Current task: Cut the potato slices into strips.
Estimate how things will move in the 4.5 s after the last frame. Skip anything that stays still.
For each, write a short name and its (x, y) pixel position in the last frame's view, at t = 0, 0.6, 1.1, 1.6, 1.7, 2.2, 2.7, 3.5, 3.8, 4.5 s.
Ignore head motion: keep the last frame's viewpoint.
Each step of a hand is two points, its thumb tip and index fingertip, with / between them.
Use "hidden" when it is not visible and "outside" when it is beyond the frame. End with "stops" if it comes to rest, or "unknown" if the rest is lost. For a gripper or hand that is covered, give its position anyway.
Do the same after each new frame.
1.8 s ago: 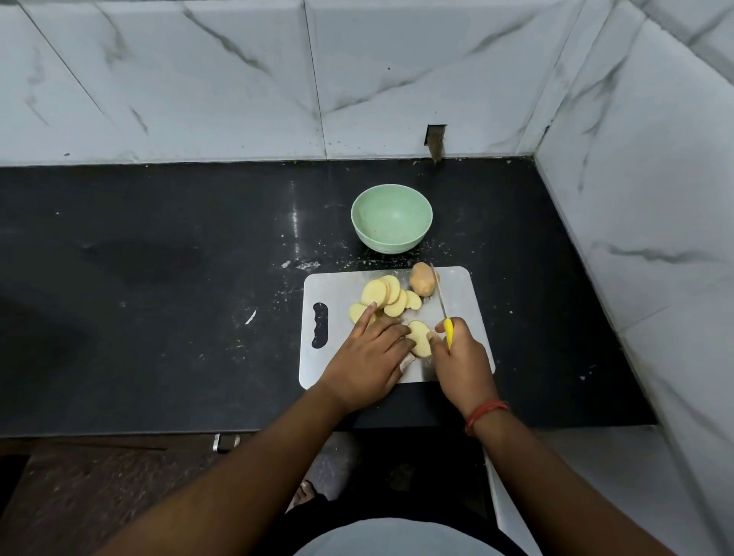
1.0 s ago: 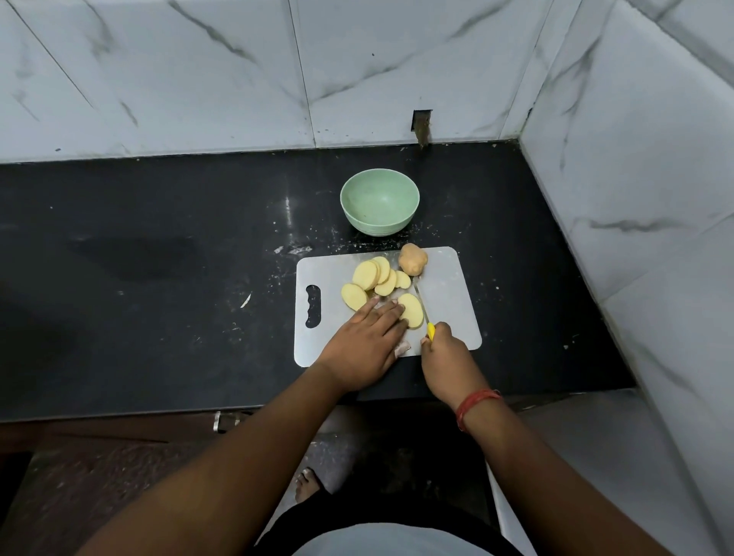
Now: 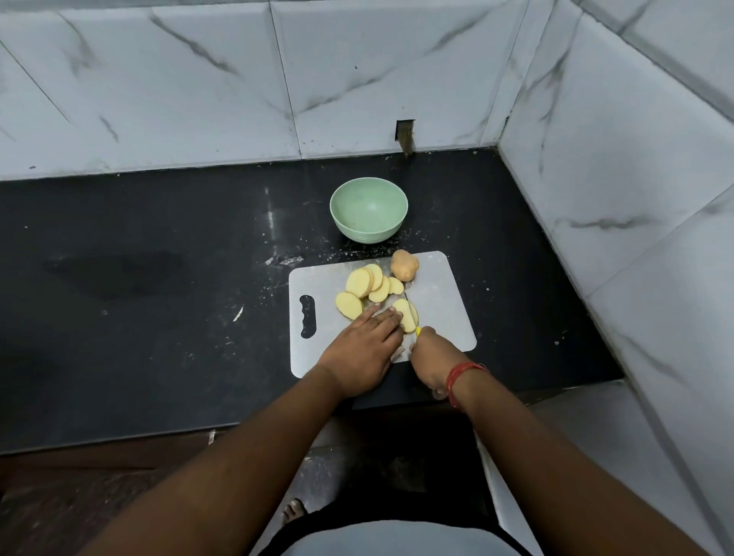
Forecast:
yellow-handled knife: (413, 318) (419, 336) (423, 345) (432, 350) (435, 355) (418, 325) (415, 322) (417, 335) (423, 349) (418, 326)
right hand: (419, 352)/(423, 346) (426, 370)/(429, 363) (436, 380)/(440, 374) (449, 380)/(449, 380) (452, 383)/(452, 386) (430, 359)/(432, 353) (427, 354)/(429, 344) (424, 365)/(425, 364) (432, 382)/(434, 376) (429, 359)/(430, 358)

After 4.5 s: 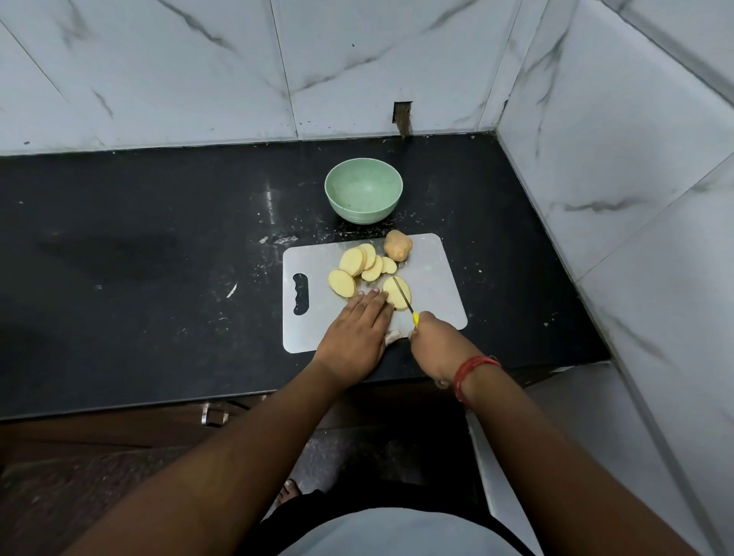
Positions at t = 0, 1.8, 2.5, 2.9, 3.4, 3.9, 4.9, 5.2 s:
yellow-handled knife: (408, 304) (416, 334) (401, 304) (398, 303) (401, 314) (410, 332) (422, 323) (419, 324)
right hand: (418, 335)/(420, 335) (430, 366)/(430, 358) (413, 332)/(414, 328) (405, 342)/(405, 337) (403, 336)/(420, 354) (421, 362)/(420, 356) (432, 351)/(435, 348) (428, 351)/(432, 349)

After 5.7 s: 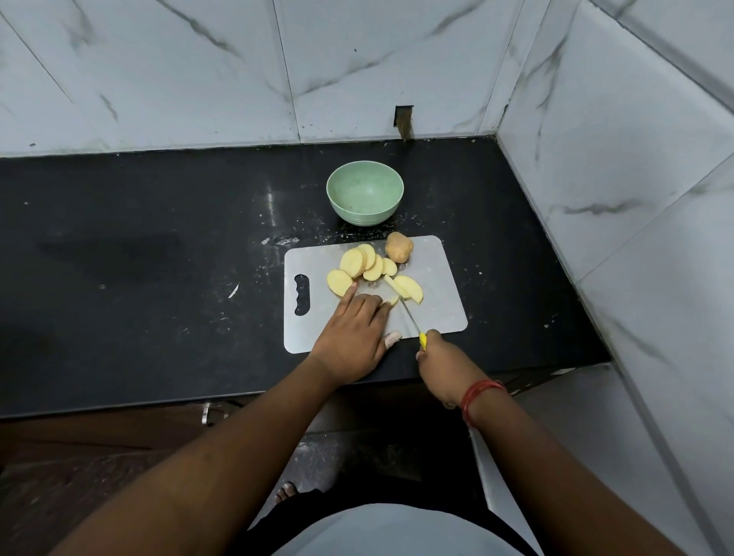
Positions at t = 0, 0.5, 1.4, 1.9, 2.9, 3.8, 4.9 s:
yellow-handled knife: (414, 321) (411, 319) (413, 331) (401, 316) (395, 319) (392, 319) (438, 304)
left hand: (394, 331)/(382, 302) (388, 331)/(380, 304) (387, 331)/(376, 299) (387, 330)/(377, 298) (385, 331)/(372, 300) (383, 330)/(369, 301) (421, 346)/(409, 310)
right hand: (423, 350)/(426, 350) (419, 347)/(422, 346) (423, 359)/(423, 356) (411, 347)/(414, 346) (406, 350)/(409, 347) (402, 350)/(407, 349) (435, 330)/(438, 340)

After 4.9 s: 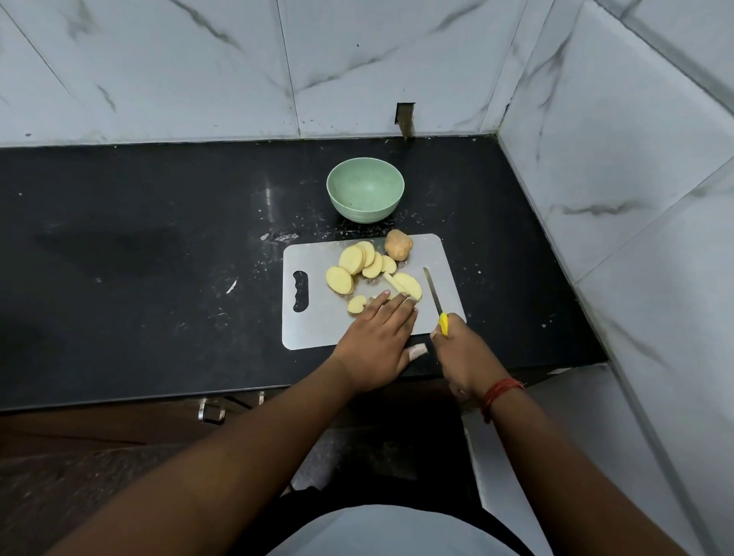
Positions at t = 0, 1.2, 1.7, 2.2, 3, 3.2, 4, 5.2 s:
yellow-handled knife: (437, 303) (436, 318) (433, 314) (425, 317) (415, 314) (416, 315) (413, 329) (436, 309)
potato strip: (395, 283) (403, 289) (408, 292) (403, 296) (402, 294) (401, 293) (401, 300) hidden
left hand: (420, 344)/(408, 308) (406, 314)/(386, 296) (408, 322)/(393, 300) (399, 327)/(388, 299) (398, 328)/(389, 298) (398, 328)/(389, 298) (396, 328)/(387, 300) (407, 333)/(399, 303)
right hand: (434, 328)/(437, 338) (438, 342)/(442, 349) (433, 337)/(437, 344) (430, 342)/(434, 346) (423, 345)/(426, 345) (423, 349)/(425, 348) (422, 358)/(425, 359) (433, 335)/(439, 345)

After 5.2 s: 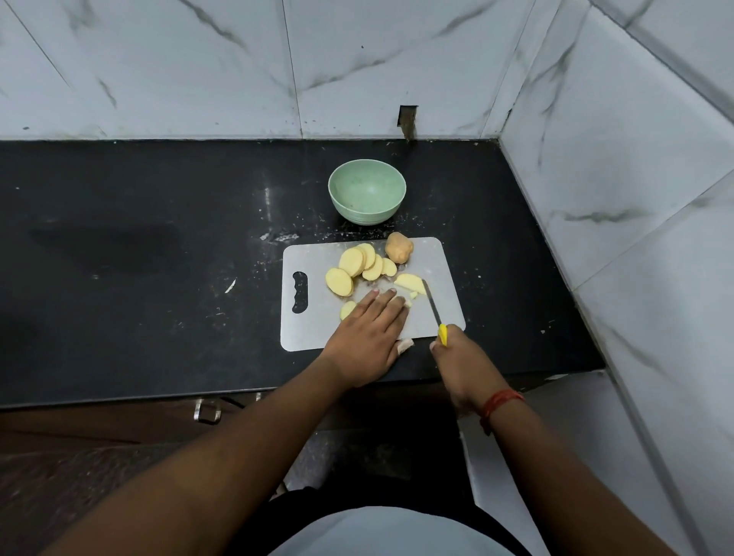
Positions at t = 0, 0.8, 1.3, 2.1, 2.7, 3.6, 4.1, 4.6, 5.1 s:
yellow-handled knife: (436, 313) (441, 302) (433, 308) (427, 307) (431, 316) (431, 324) (431, 324) (428, 327) (425, 333)
left hand: (407, 337)/(399, 305) (418, 314)/(403, 279) (413, 316)/(400, 291) (410, 317)/(403, 295) (409, 328)/(400, 298) (404, 334)/(392, 305) stops
right hand: (433, 339)/(439, 349) (444, 327)/(448, 333) (439, 332)/(443, 339) (433, 331)/(437, 337) (434, 341)/(439, 348) (436, 349)/(438, 354) (436, 351)/(438, 355) (431, 354)/(436, 359) (428, 358)/(432, 364)

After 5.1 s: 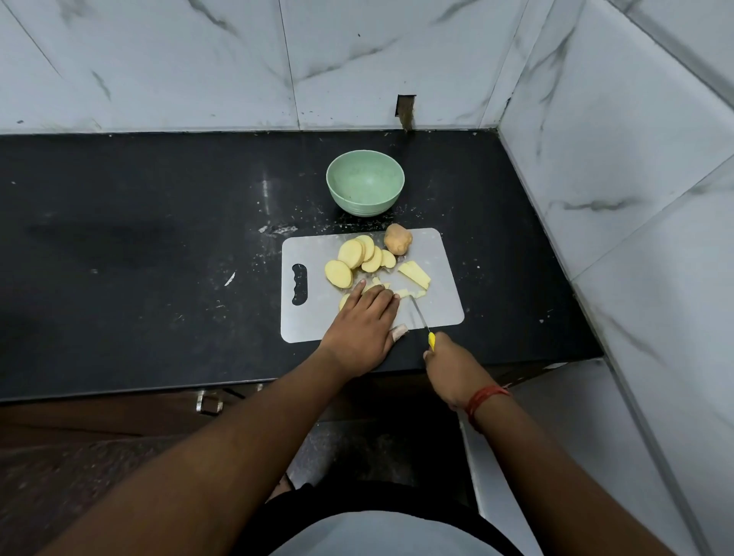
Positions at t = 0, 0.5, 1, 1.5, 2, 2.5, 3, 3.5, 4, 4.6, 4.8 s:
yellow-handled knife: (424, 323) (421, 324) (410, 316) (436, 311) (445, 307) (442, 301) (439, 302) (441, 293) (440, 307) (439, 317) (432, 306)
left hand: (401, 324)/(391, 295) (400, 325)/(391, 295) (398, 326)/(389, 298) (402, 323)/(389, 298) (421, 319)/(403, 294) (423, 303)/(409, 273) (421, 310)/(402, 293) (424, 309)/(404, 298) (410, 323)/(397, 292) stops
right hand: (428, 348)/(432, 354) (426, 351)/(430, 356) (419, 345)/(420, 347) (436, 339)/(441, 347) (441, 333)/(446, 343) (443, 326)/(446, 332) (441, 327)/(445, 333) (443, 317)/(445, 322) (442, 332)/(446, 337) (442, 345)/(448, 349) (435, 333)/(440, 337)

